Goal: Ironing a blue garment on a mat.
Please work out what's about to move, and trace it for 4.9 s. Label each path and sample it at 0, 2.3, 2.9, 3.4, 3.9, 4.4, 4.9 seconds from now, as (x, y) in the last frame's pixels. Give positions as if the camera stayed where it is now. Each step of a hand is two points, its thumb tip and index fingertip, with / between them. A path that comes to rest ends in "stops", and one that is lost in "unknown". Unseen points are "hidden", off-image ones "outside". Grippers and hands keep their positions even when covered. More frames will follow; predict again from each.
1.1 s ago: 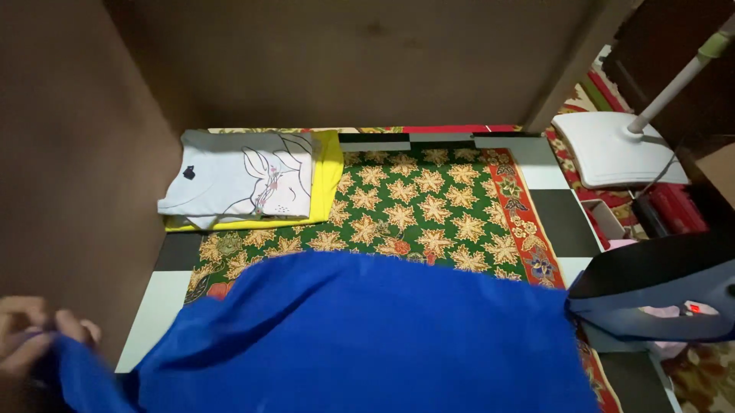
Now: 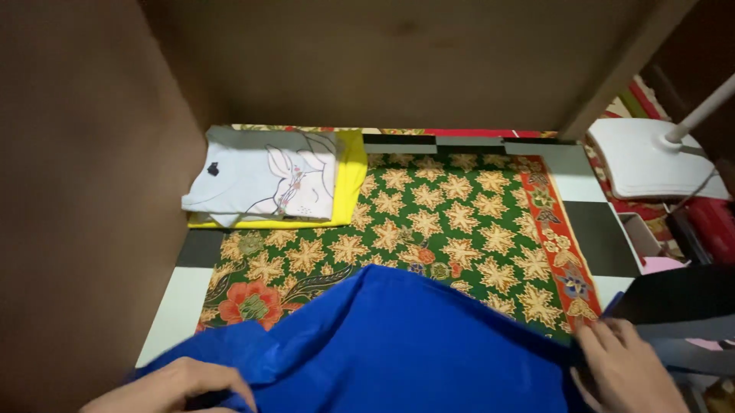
blue garment: (385, 350) (471, 310) (441, 267) (408, 265) (420, 269) (437, 272) (376, 306)
left hand: outside (246, 265)/(254, 254) (254, 277)/(283, 252) (232, 264)/(242, 241) (229, 247)/(229, 231) (264, 287)/(268, 247) (166, 305)/(167, 278)

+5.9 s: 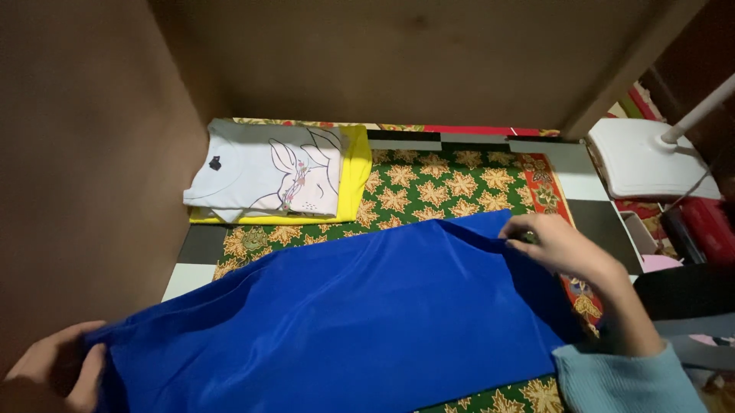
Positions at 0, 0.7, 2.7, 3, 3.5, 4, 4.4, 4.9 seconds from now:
blue garment: (345, 321) (343, 319) (414, 156) (384, 234) (371, 296) (370, 302) (359, 306) (384, 311)
left hand: (101, 348)/(96, 330) (104, 343)/(100, 326) (158, 170)/(166, 153) (175, 228)/(181, 216) (125, 346)/(122, 333) (116, 337)/(122, 329) (122, 359)/(116, 338) (391, 279)/(391, 250)
right hand: (509, 248)/(505, 239) (503, 220)/(504, 213) (712, 289)/(700, 262) (604, 356)/(594, 319) (644, 395)/(620, 364) (628, 409)/(609, 378) (672, 393)/(676, 387) (608, 385)/(634, 383)

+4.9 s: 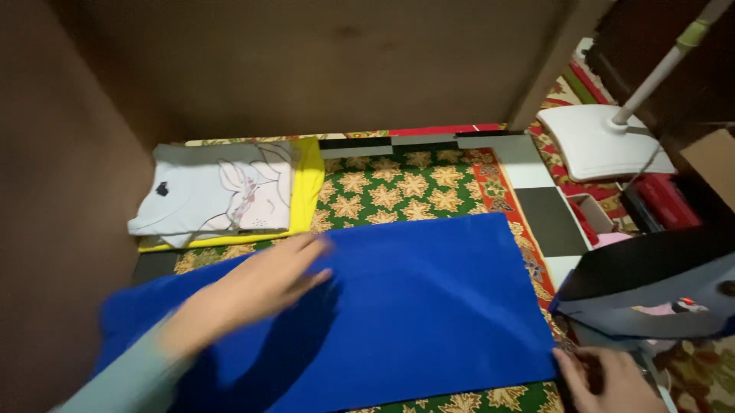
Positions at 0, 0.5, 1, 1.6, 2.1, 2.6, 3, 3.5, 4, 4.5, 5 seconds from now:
blue garment: (350, 315) (389, 312) (405, 292) (347, 313) stops
white and blue iron: (652, 287) (652, 287) (652, 287) (652, 287) (563, 316) (510, 245) (525, 286) (485, 236) (396, 281) (356, 336) (425, 344)
left hand: (328, 282)/(329, 253) (483, 238)/(463, 220) (496, 207)/(511, 194) (487, 214)/(497, 183) (335, 289)/(335, 252) (349, 318)/(337, 263) (350, 316)/(338, 263) (345, 313)/(334, 260) (217, 277)/(215, 254) (220, 275)/(212, 255) (207, 376)/(199, 356)
right hand: (564, 361)/(588, 356) (539, 354)/(565, 353) (583, 353)/(606, 348) (672, 332)/outside (560, 319)/(575, 284) (485, 215)/(527, 215) (508, 287)/(523, 263) (460, 227)/(487, 214) (365, 280)/(396, 256) (335, 363)/(362, 320) (421, 364)/(435, 327)

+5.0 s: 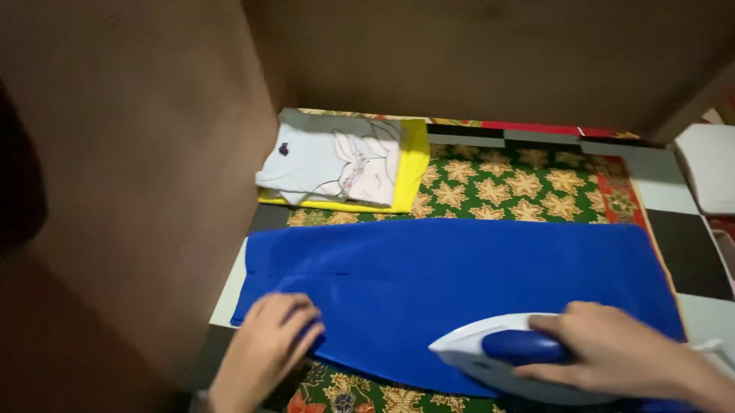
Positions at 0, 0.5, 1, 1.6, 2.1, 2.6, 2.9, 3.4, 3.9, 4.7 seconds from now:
white and blue iron: (523, 356) (371, 308) (485, 345) (633, 256) (653, 362) (645, 268) (580, 322) (423, 280) (380, 262) (337, 298)
left hand: (316, 328)/(312, 308) (300, 340)/(285, 327) (365, 353)/(353, 320) (482, 412)/(492, 388) (487, 411)/(495, 384) outside/(500, 384) (399, 365)/(403, 321) (285, 249)/(269, 233) (283, 244)/(243, 213) (265, 246)/(244, 211)
right hand: (524, 375)/(537, 341) (338, 312)/(371, 281) (475, 360)/(497, 322) (607, 223)/(651, 225) (635, 362)/(637, 346) (617, 234)/(646, 232) (561, 336)/(556, 306) (393, 278)/(422, 255) (345, 265)/(371, 239) (303, 312)/(326, 277)

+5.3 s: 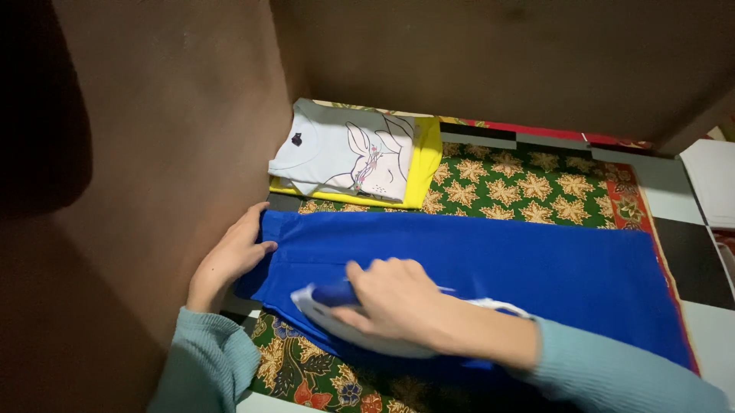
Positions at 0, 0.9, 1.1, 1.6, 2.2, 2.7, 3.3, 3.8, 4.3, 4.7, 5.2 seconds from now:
white and blue iron: (367, 318) (328, 267) (312, 264) (320, 291) (400, 316) (450, 263) (420, 302) (461, 350) (517, 323) (586, 267) (620, 319)
left hand: (276, 245)/(263, 203) (258, 285)/(254, 282) (260, 296)/(248, 295) (255, 296)/(245, 293) (299, 259)/(293, 223) (301, 259)/(295, 223) (302, 261)/(297, 225) (298, 260)/(294, 224) (423, 279)/(419, 234) stops
right hand: (336, 314)/(366, 282) (287, 245)/(314, 212) (272, 239)/(299, 213) (277, 280)/(307, 253) (369, 309)/(397, 279) (422, 239)/(447, 216) (389, 309)/(409, 274) (450, 374)/(454, 329) (492, 301)/(527, 279) (558, 232)/(596, 230) (606, 290)/(640, 278)

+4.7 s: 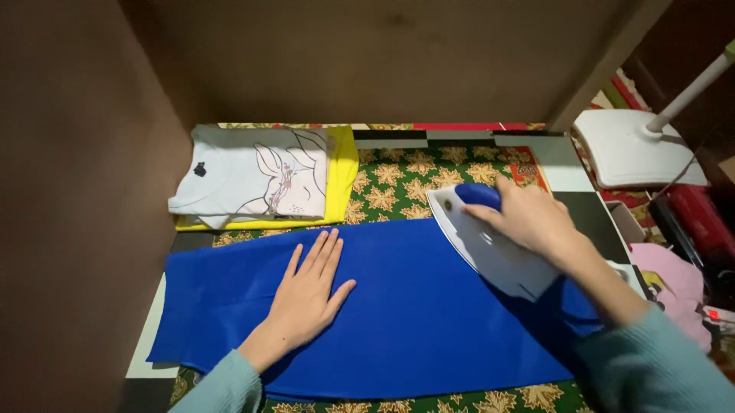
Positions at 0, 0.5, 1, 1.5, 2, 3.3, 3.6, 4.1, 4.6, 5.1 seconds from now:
white and blue iron: (496, 239) (532, 281) (521, 273) (586, 322) (469, 326) (266, 280) (335, 268) (300, 268) (380, 261) (382, 265)
left hand: (351, 284)/(337, 240) (351, 284)/(338, 239) (351, 284)/(338, 239) (357, 309)/(344, 256) (291, 378)/(251, 323) (228, 370)/(180, 335) (230, 370)/(184, 335) (235, 281)/(215, 246) (234, 282)/(214, 246) (187, 277)/(180, 255)
right hand: (466, 211)/(500, 203) (515, 257)/(544, 239) (499, 278)/(499, 257) (578, 337)/(585, 314) (443, 331)/(464, 298) (212, 273)/(252, 243) (288, 253)/(324, 235) (246, 254)/(287, 230) (339, 238)/(373, 224) (342, 255)/(366, 232)

